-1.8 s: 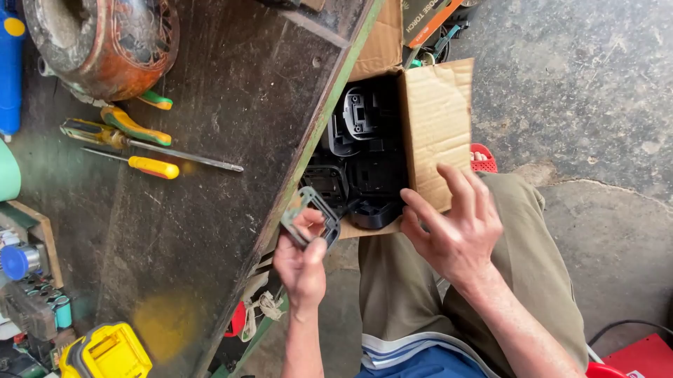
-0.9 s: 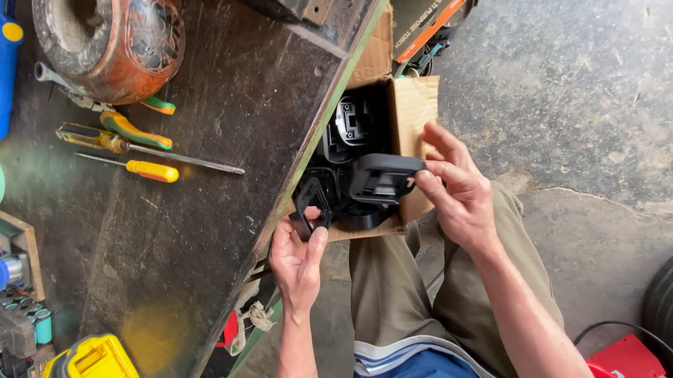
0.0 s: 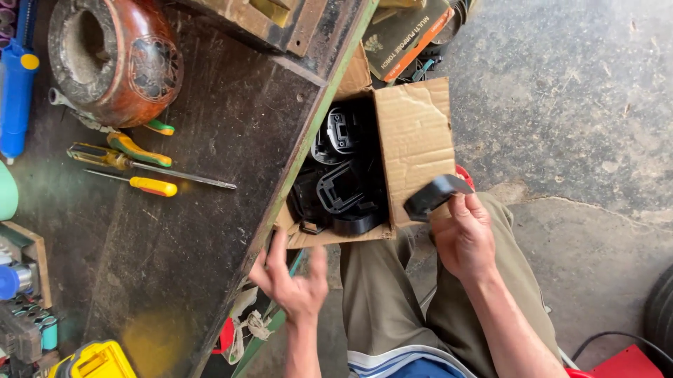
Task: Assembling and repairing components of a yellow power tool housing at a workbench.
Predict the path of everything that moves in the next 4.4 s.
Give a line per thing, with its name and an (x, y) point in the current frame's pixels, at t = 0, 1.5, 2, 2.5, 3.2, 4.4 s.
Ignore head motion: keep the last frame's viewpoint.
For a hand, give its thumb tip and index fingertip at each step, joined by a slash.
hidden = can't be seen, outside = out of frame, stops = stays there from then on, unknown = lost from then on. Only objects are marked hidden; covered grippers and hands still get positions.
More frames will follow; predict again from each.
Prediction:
yellow power tool housing: (95, 363) (95, 363) outside outside (143, 369) outside
black plastic battery cover: (436, 197) outside outside outside outside outside
left hand: (319, 246)/(283, 234) outside outside outside outside outside
right hand: (458, 194)/(449, 177) outside outside outside outside/(115, 376) outside

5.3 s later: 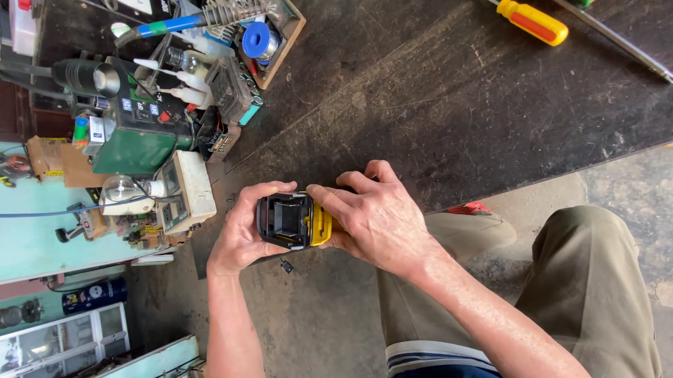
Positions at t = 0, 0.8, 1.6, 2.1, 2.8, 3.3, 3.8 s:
yellow power tool housing: (319, 220) (316, 209) (320, 209) (318, 210) (305, 227) (253, 250) (258, 245)
left hand: (293, 250)/(275, 189) (295, 249)/(267, 189) (297, 245)/(266, 187) (293, 258)/(245, 180) (289, 256)/(258, 185) (280, 261)/(259, 203) (291, 261)/(247, 205)
right hand: (323, 243)/(313, 193) (332, 223)/(331, 172) (328, 222)/(330, 177) (319, 244)/(319, 172) (301, 249)/(289, 208) (320, 239)/(297, 198) (335, 238)/(323, 180)

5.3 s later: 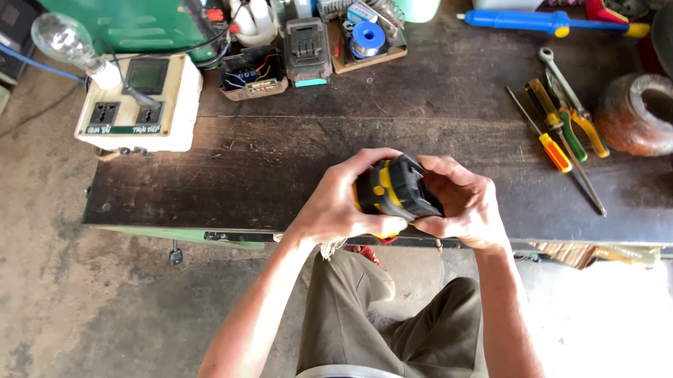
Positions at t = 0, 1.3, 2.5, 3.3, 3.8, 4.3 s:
yellow power tool housing: (376, 192) (407, 208) (443, 326) (507, 353) (495, 352) (510, 358)
black plastic battery cover: (414, 189) (384, 190) (382, 331) outside outside (443, 377)
left hand: (401, 227)/(402, 154) (379, 221)/(378, 159) (402, 368)/(378, 319) outside/(443, 346) outside/(455, 346) outside/(433, 332)
right hand: (408, 234)/(418, 165) (395, 226)/(433, 179) (486, 338)/(416, 296) (525, 367)/(494, 318) (516, 363)/(486, 318) (534, 375)/(499, 326)

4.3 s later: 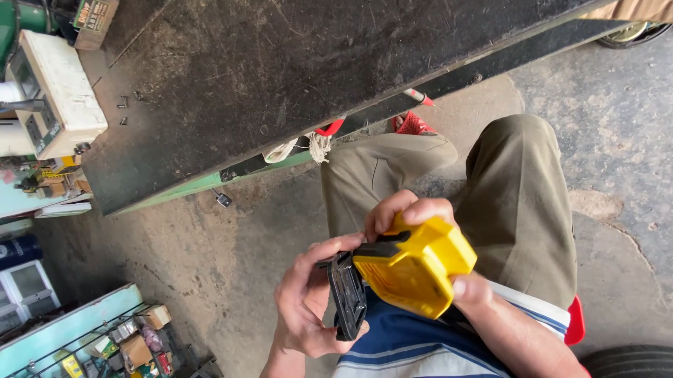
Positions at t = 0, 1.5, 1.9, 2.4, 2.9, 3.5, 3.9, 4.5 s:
yellow power tool housing: (416, 266) (437, 216) (435, 195) (449, 201) (449, 206) (428, 193) (427, 218) (417, 230)
black plastic battery cover: (347, 295) (417, 264) (414, 228) (427, 250) (437, 264) (450, 243) (415, 281) (426, 271)
left hand: (361, 324)/(341, 244) (434, 285)/(389, 234) (418, 274)/(350, 213) (434, 280)/(388, 220) (446, 284)/(399, 246) (455, 267)/(419, 212) (414, 305)/(394, 255) (441, 300)/(393, 248)
right hand: (454, 283)/(407, 222) (483, 238)/(412, 193) (474, 226)/(410, 176) (469, 229)/(410, 180) (495, 228)/(440, 183) (455, 207)/(424, 187) (483, 235)/(420, 201) (439, 233)/(399, 210)

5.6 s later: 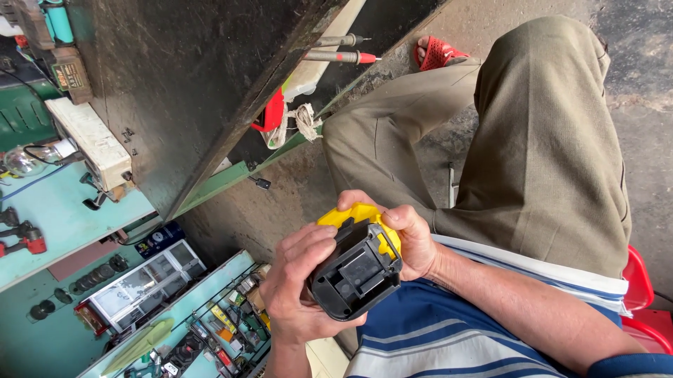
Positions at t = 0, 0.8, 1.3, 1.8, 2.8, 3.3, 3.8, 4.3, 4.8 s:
black plastic battery cover: (356, 273) (358, 282) (379, 273) (371, 276) (349, 281) (347, 278) (355, 279) stops
left hand: (371, 292)/(329, 245) (372, 314)/(331, 251) (382, 283)/(352, 244) (387, 293)/(345, 244) (368, 303)/(324, 249) (359, 311)/(324, 250) (363, 318)/(329, 253) stops
right hand: (382, 215)/(343, 210) (386, 220)/(345, 213) (392, 215)/(346, 211) (397, 211)/(350, 208) (396, 210)/(348, 206) (390, 214)/(348, 210) stops

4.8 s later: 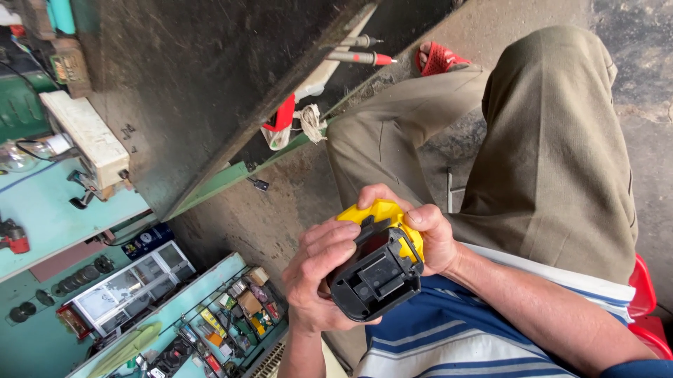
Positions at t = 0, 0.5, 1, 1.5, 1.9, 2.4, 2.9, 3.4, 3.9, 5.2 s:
yellow power tool housing: (381, 220) (383, 231) (385, 233) (383, 231) (378, 229) (379, 226) (381, 223) (386, 228) (376, 274) (352, 228)
black plastic battery cover: (375, 275) (373, 291) (371, 287) (364, 282) (361, 280) (355, 274) (352, 261) (363, 265) (372, 294) (357, 269)
left hand: (384, 318)/(348, 248) (378, 327)/(343, 260) (372, 322)/(340, 261) (373, 324)/(337, 252) (369, 321)/(331, 249) (364, 314)/(330, 242) (367, 280)/(332, 233) (378, 319)/(343, 244) (374, 276)/(356, 235) (368, 286)/(344, 209)
right hand: (407, 217)/(365, 208) (405, 232)/(362, 216) (405, 235)/(361, 218) (417, 241)/(359, 207) (419, 266)/(353, 209) (386, 270)/(362, 206) (372, 254)/(385, 210) (379, 264)/(382, 204) (375, 296)/(356, 256) (391, 271)/(357, 222)

